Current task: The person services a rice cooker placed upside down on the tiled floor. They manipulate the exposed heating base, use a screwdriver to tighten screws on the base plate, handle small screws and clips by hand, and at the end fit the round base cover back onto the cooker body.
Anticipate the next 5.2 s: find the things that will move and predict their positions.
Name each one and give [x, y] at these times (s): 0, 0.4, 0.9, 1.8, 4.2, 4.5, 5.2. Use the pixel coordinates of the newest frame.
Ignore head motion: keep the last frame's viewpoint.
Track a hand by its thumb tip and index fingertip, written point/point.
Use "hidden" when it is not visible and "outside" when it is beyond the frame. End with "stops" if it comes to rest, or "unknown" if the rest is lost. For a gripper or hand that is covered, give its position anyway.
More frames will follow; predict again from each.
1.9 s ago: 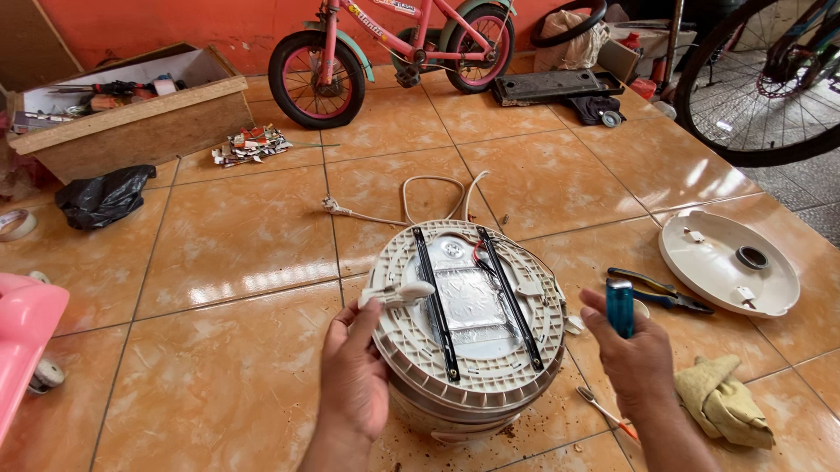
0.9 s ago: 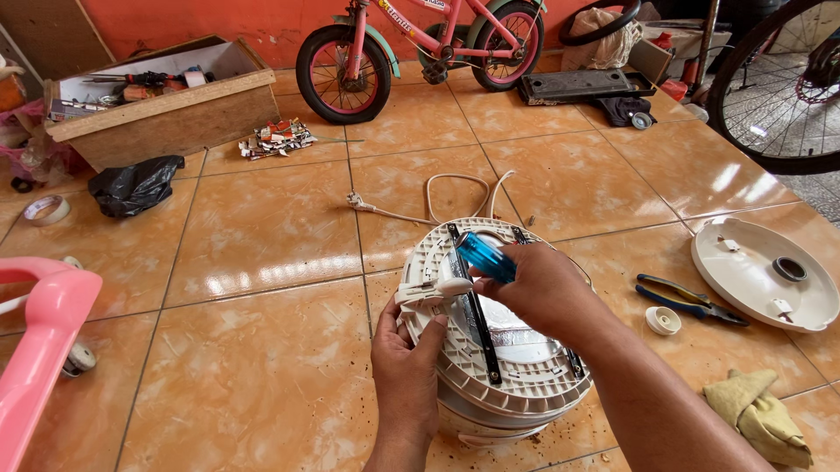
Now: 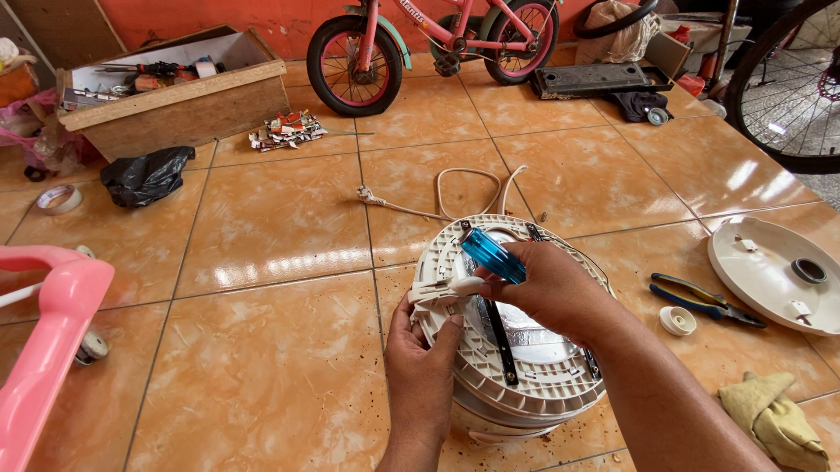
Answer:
blue-handled screwdriver: [503, 264] [500, 251] [502, 257] [497, 253] [678, 390] stops
round white plastic cover: [784, 275] [784, 275] [784, 275] [784, 275] [781, 289] [792, 306] [765, 248]
right hand: [475, 295]/[485, 285] [472, 278]/[472, 268] [475, 280]/[481, 279] [471, 277]/[485, 278] [772, 323]/[768, 332] [794, 346]/[822, 351] [800, 302]/[801, 280]

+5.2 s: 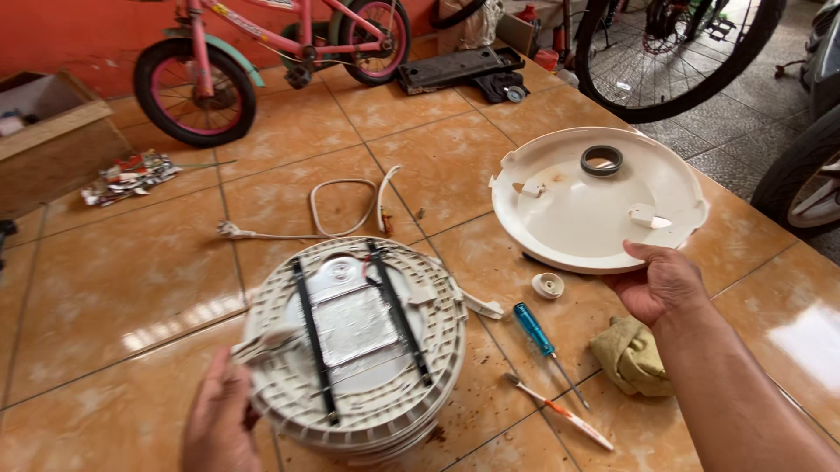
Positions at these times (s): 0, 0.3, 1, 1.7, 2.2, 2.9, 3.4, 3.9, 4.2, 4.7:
round white plastic cover: [598, 199] [598, 187] [483, 220] [469, 217] [315, 326] [349, 350] [341, 347] [297, 352] [285, 335] [304, 325]
white rice cooker: [357, 341] [358, 339] [348, 330] [345, 329] [327, 349] [325, 352] [322, 349] [323, 347] [318, 340] [319, 338]
left hand: [238, 373]/[230, 349] [252, 368]/[238, 341] [272, 373]/[239, 324] [313, 367]/[308, 324] [300, 371]/[325, 326] [261, 347]/[307, 332] [260, 338]/[311, 325] [259, 334]/[312, 319] [267, 345]/[302, 315] [272, 336]/[310, 301]
right hand: [625, 243]/[628, 222] [626, 254]/[654, 226] [563, 272]/[568, 222] [557, 272]/[553, 220] [398, 388]/[371, 355] [427, 290]/[456, 253] [422, 283]/[436, 266] [366, 346]/[337, 314] [353, 324]/[336, 284] [387, 417]/[371, 318]

